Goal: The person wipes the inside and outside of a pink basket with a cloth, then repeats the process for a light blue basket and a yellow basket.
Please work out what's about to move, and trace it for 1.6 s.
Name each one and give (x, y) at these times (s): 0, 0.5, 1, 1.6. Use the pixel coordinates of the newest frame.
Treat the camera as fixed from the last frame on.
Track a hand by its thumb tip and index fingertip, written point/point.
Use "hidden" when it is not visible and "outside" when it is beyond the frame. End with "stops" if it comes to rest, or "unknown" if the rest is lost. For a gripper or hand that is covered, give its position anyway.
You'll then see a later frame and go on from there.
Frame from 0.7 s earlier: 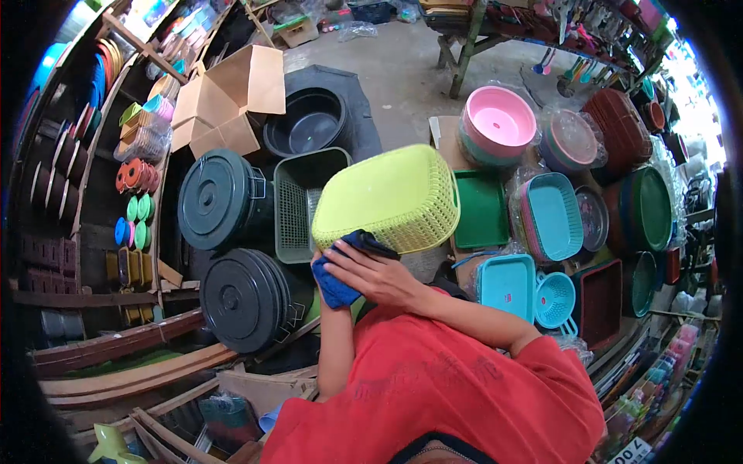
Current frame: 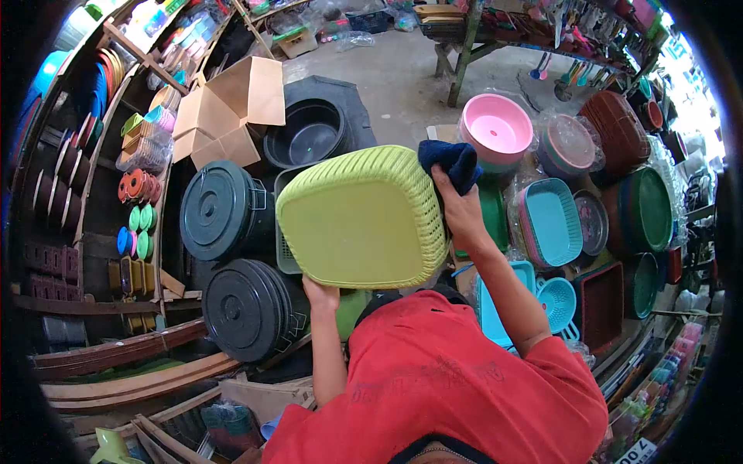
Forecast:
yellow plastic basket: (360, 218) (374, 253) (373, 245) (354, 230)
blue cloth: (452, 162) (387, 194) (396, 197) (372, 236)
left hand: (304, 262)/(315, 249) (333, 238)/(327, 252) (346, 244)/(343, 259) (336, 228)/(344, 213)
right hand: (433, 171)/(428, 163) (398, 211)/(381, 178) (400, 218)/(394, 178) (380, 267)/(366, 225)

